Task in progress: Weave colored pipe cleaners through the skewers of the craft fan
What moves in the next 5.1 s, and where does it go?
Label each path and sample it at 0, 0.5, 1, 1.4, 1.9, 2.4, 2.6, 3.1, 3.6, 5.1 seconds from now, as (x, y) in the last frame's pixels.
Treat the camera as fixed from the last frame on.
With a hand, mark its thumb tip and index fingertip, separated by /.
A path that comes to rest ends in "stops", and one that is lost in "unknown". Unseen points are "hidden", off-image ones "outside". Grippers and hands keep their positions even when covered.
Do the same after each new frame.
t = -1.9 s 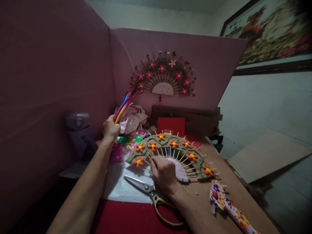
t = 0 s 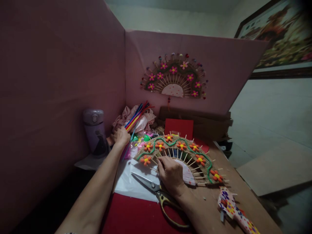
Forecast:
right hand: (160, 160)/(158, 162) (159, 161)/(157, 162) (159, 161)/(157, 162) (159, 160)/(157, 162) (159, 161)/(158, 163) (162, 157)/(161, 159) (164, 155)/(163, 157) (166, 154)/(164, 155) stops

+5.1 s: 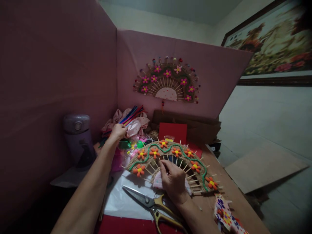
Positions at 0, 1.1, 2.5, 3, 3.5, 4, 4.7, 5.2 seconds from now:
light blue pipe cleaner: hidden (164, 141) (167, 142) (194, 141) (176, 173) (162, 173) (203, 153) (199, 142)
right hand: (162, 164)/(159, 163) (159, 165)/(159, 172) (162, 165)/(161, 156) (191, 149)/(172, 149) (181, 152)/(173, 152) (159, 184)/(158, 189) (187, 146)/(183, 149) (172, 156)/(171, 158)

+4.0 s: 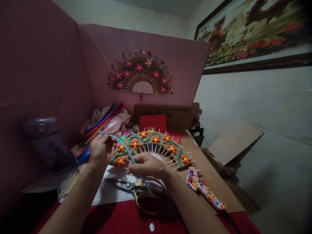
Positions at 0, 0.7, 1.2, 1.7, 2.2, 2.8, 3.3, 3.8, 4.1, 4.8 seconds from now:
light blue pipe cleaner: (132, 158) (164, 134) (160, 125) (165, 118) (185, 164) (194, 152) (163, 123) (169, 157) (174, 151) (171, 164)
left hand: (110, 131)/(111, 133) (145, 146)/(145, 154) (147, 150)/(146, 156) (148, 153)/(145, 158) (139, 147)/(137, 150) (141, 152)/(143, 153) (139, 151)/(142, 152) (140, 146)/(139, 148) (137, 150)/(137, 156) (138, 153)/(139, 155)
right hand: (129, 167)/(130, 173) (156, 133)/(154, 136) (143, 143)/(144, 146) (143, 143)/(144, 145) (139, 147)/(139, 150) (142, 145)/(143, 149) (142, 151)/(135, 145) (141, 149)/(140, 150) (142, 150)/(140, 149) (141, 157)/(140, 160)

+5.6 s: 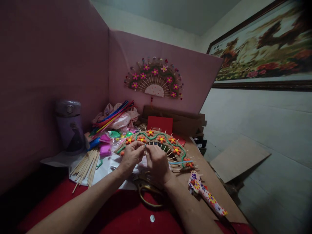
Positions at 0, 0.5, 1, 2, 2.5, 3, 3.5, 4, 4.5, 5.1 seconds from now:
light blue pipe cleaner: (175, 162) (178, 159) (174, 158) (174, 159) (180, 155) (179, 158) (178, 154) (182, 159) (177, 153) (180, 159)
left hand: (147, 145)/(145, 149) (147, 147)/(146, 150) (147, 147)/(146, 150) (146, 148)/(145, 152) (145, 153)/(145, 157) (148, 149)/(147, 152) (148, 148)/(147, 153) (145, 148)/(147, 151) (147, 150)/(146, 153) (146, 152)/(147, 157)

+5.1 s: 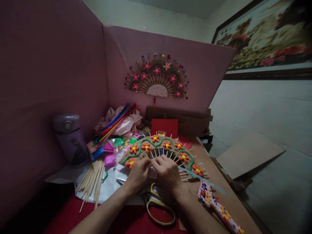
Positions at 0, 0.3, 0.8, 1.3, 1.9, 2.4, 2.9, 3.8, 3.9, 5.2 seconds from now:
light blue pipe cleaner: (189, 172) (189, 167) (184, 174) (187, 171) (187, 174) (187, 173) (183, 174) (154, 164) stops
left hand: (152, 164)/(153, 169) (153, 162)/(153, 169) (153, 159)/(153, 164) (156, 162)/(154, 167) (155, 159)/(153, 164) (155, 160)/(152, 163) (154, 160)/(151, 162) (155, 163)/(151, 165) (155, 160)/(150, 163) (155, 166)/(152, 170)
right hand: (153, 165)/(153, 166) (156, 165)/(154, 166) (158, 165)/(153, 164) (156, 167)/(154, 166) (159, 164)/(156, 165) (159, 164)/(156, 164) (157, 166)/(154, 166) (157, 168)/(153, 169) (155, 168)/(152, 173) (157, 169)/(153, 170)

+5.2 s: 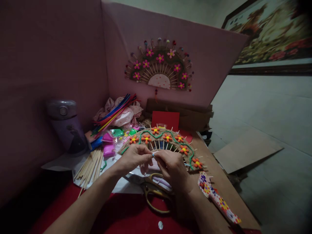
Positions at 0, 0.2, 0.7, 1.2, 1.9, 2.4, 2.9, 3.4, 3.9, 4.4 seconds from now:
left hand: (156, 156)/(152, 160) (156, 155)/(152, 158) (153, 148)/(151, 152) (155, 159)/(154, 162) (154, 153)/(155, 154) (154, 156)/(154, 158) (157, 156)/(153, 160) (158, 152)/(155, 156) (158, 154)/(153, 161) (152, 151)/(150, 156)

